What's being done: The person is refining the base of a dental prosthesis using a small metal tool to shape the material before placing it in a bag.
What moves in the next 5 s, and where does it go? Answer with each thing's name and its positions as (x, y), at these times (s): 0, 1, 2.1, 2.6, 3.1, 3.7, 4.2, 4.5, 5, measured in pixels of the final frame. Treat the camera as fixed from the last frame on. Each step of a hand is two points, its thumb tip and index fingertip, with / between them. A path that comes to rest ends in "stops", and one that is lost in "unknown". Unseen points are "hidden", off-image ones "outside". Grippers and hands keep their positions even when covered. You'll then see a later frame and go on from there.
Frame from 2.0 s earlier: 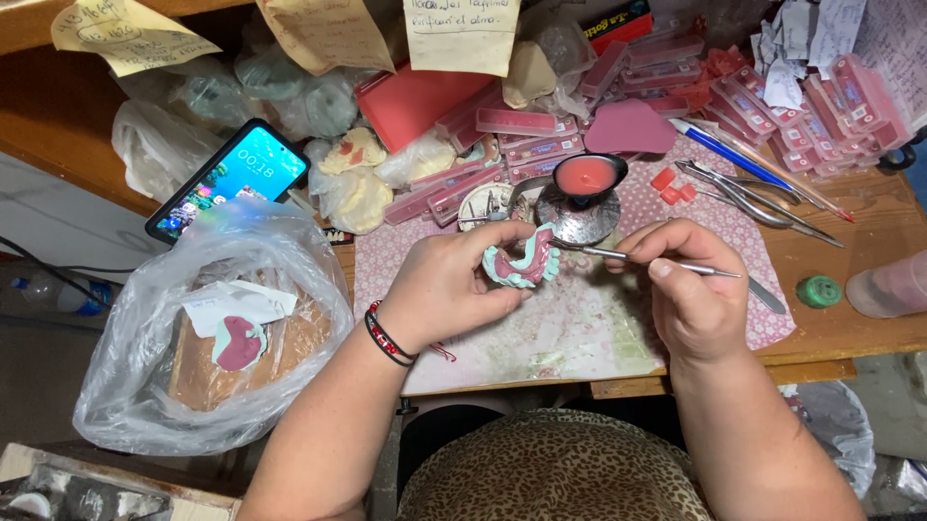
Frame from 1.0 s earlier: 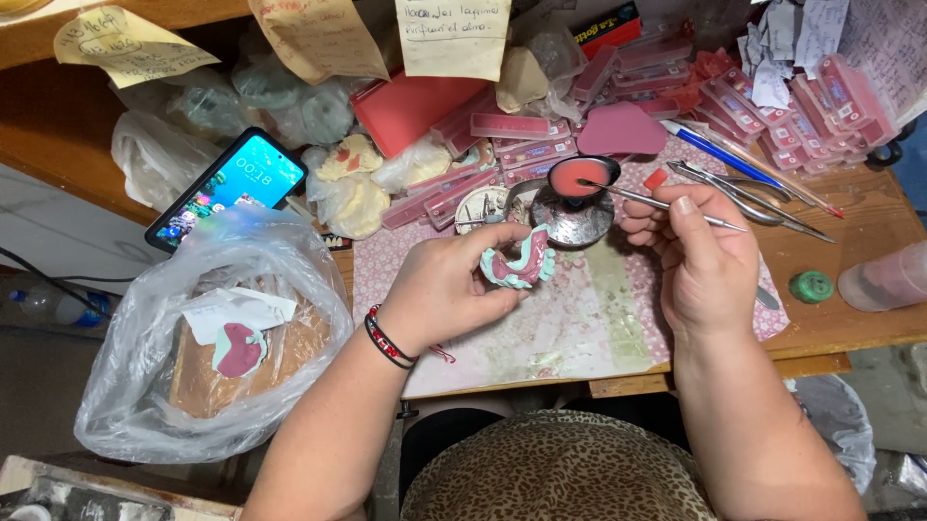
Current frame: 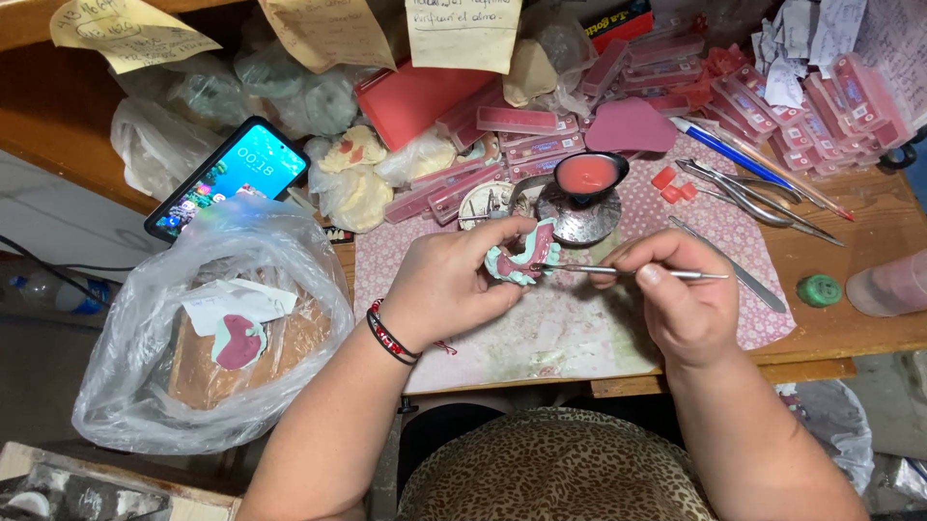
teal dental cast with pink base: (523, 258) (522, 256) (521, 258) (504, 228) (489, 227) (496, 225) (507, 232) stops
thin metal wax spatula: (634, 271) (644, 277) (678, 242) (691, 207) (675, 214) (670, 214) stops
left hand: (508, 292)/(524, 229) (509, 293)/(521, 231) (510, 298)/(531, 232) (513, 270)/(503, 171) (512, 267)/(491, 153) (495, 269)/(496, 151) (507, 275)/(513, 177) (512, 275)/(516, 180) (513, 274)/(513, 168)
right hand: (637, 272)/(619, 266) (644, 283)/(633, 274) (678, 242)/(668, 229) (712, 199)/(686, 197) (686, 202)/(651, 198) (680, 205)/(650, 199) stops

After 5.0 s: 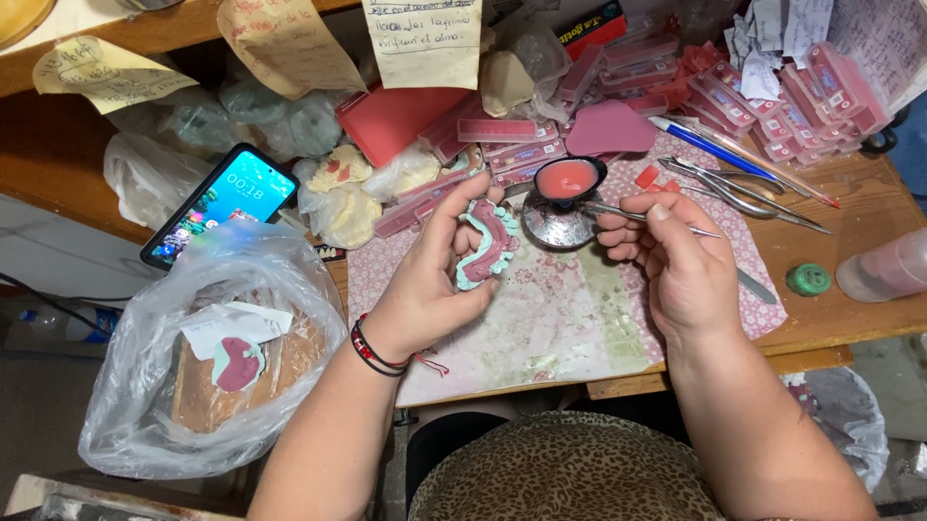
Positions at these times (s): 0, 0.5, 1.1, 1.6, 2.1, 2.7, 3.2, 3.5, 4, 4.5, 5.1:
thin metal wax spatula: (645, 219) (645, 219) (648, 207) (648, 208) (649, 209) (648, 209) (647, 212) (609, 261) (613, 266) (616, 270) (651, 204)
left hand: (495, 285)/(486, 182) (507, 289)/(483, 182) (512, 293)/(493, 188) (513, 295)/(497, 192) (513, 296)/(497, 192) (513, 296)/(497, 194) (512, 299)/(500, 194) (516, 305)/(503, 194) (515, 307)/(505, 196) (514, 307)/(504, 197) (515, 302)/(492, 199)
right hand: (651, 208)/(628, 206) (652, 209)/(628, 207) (663, 200)/(645, 198) (663, 201)/(645, 199) (664, 201)/(645, 199) (666, 200)/(646, 199) (667, 208)/(644, 202) (625, 258)/(603, 252) (614, 274)/(596, 264) (617, 277)/(600, 268) (671, 197)/(648, 192)

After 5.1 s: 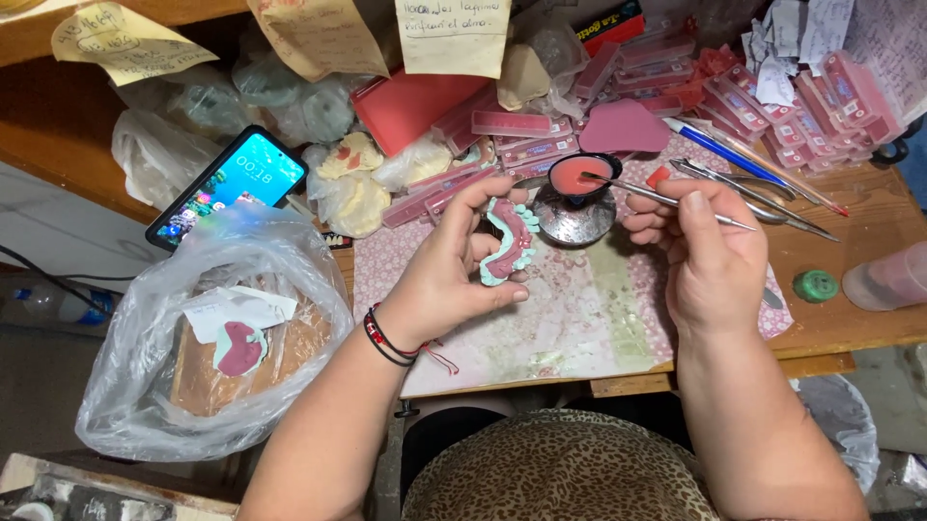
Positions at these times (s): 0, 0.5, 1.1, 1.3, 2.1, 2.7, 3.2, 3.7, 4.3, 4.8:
thin metal wax spatula: (668, 201) (665, 202) (666, 207) (653, 248) (626, 266) (662, 234) (681, 202) (660, 211) stops
left hand: (528, 294)/(509, 189) (513, 288)/(514, 184) (529, 299)/(523, 198) (529, 300)/(520, 197) (523, 300)/(522, 201) (525, 302)/(523, 202) (529, 296)/(516, 190) (528, 284)/(501, 185) stops
right hand: (689, 194)/(665, 189) (685, 192)/(662, 192) (691, 203)/(663, 199) (660, 239)/(636, 234) (631, 266)/(617, 258) (663, 229)/(652, 223) (708, 190)/(678, 193) (669, 201)/(643, 200) stops

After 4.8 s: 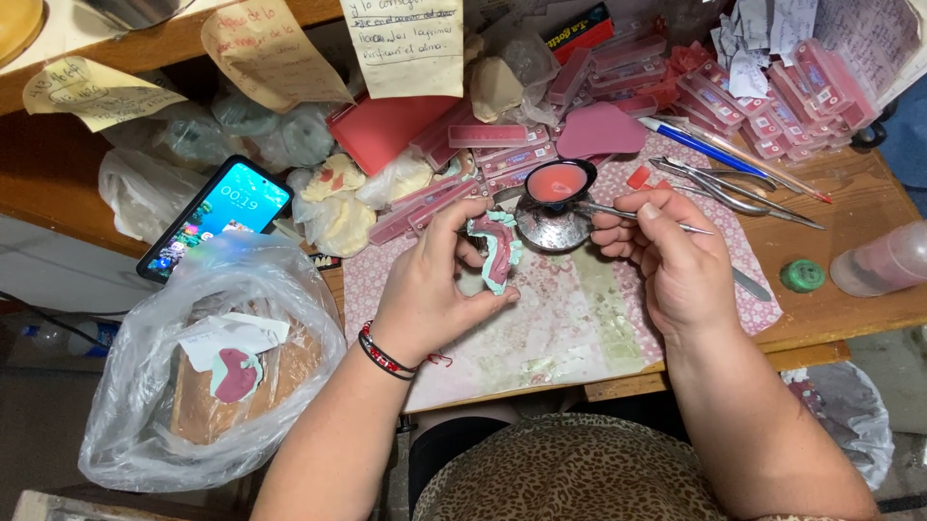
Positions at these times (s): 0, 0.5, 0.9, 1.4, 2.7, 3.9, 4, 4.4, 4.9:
thin metal wax spatula: (636, 217) (641, 208) (640, 208) (640, 209) (596, 263) (640, 206) stops
right hand: (644, 209)/(621, 202) (659, 202)/(634, 194) (658, 203)/(633, 195) (656, 203)/(632, 195) (598, 275)/(581, 263) (655, 199)/(637, 194) stops

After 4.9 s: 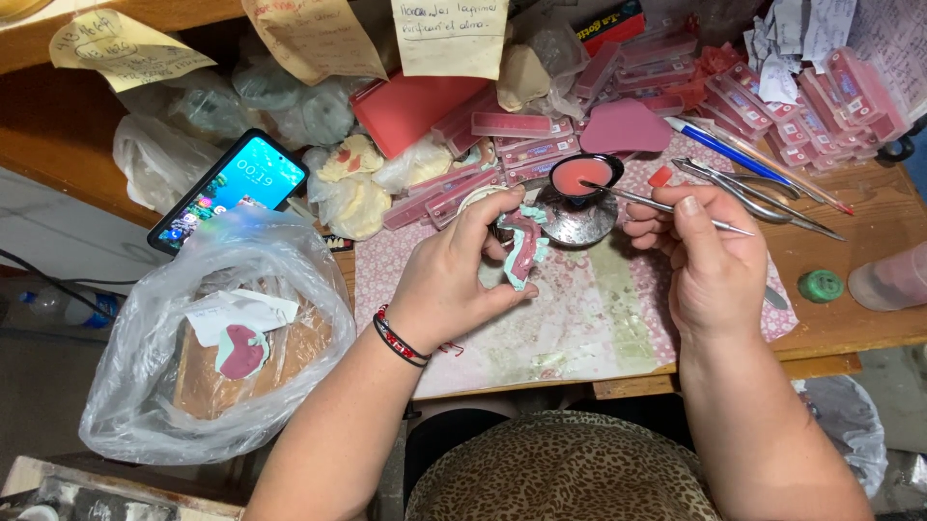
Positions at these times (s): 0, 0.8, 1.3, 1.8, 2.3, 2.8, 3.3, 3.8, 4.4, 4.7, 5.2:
thin metal wax spatula: (666, 208) (666, 208) (612, 275) (609, 276) (607, 279) (619, 279) (667, 209) (668, 211) (606, 278) (606, 279) (619, 281)
right hand: (683, 198)/(663, 197) (681, 199)/(660, 197) (618, 281)/(602, 270) (612, 283)/(599, 273) (606, 289)/(591, 280) (617, 283)/(600, 272) (685, 200)/(664, 199) (690, 205)/(666, 202) (610, 286)/(598, 277) (612, 287)/(599, 280) (621, 288)/(609, 282)

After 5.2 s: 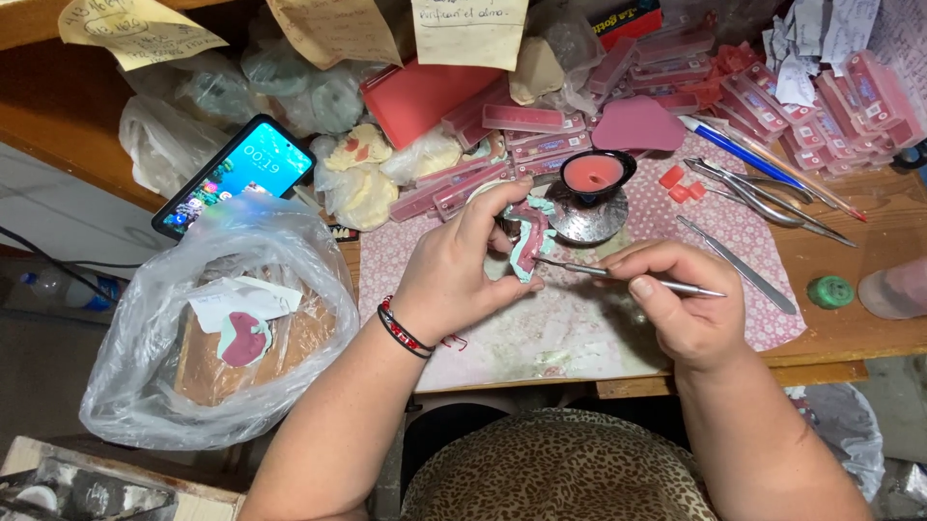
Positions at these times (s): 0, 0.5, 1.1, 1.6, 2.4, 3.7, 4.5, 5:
teal dental cast with pink base: (530, 236) (531, 234) (530, 234) (530, 235) (525, 228) (602, 347) (501, 307) (476, 307)
thin metal wax spatula: (630, 276) (634, 276) (629, 280) (631, 264) (705, 217) (681, 208) hidden hidden
metal burner with wax cup: (588, 205) (588, 205) (588, 205) (588, 205) (588, 205) (602, 231) (604, 238) (600, 239)
left hand: (534, 287)/(523, 188) (534, 287)/(521, 188) (533, 286)/(521, 184) (533, 291)/(521, 185) (527, 281)/(520, 170) (614, 415)/(605, 297) (513, 362)/(491, 261) (499, 341)/(469, 247)
right hand: (632, 284)/(620, 277) (633, 282)/(621, 277) (629, 284)/(615, 277) (635, 272)/(621, 263) (716, 214)/(704, 205) (672, 216)/(666, 201) (658, 293)/(657, 247) (633, 291)/(631, 253)

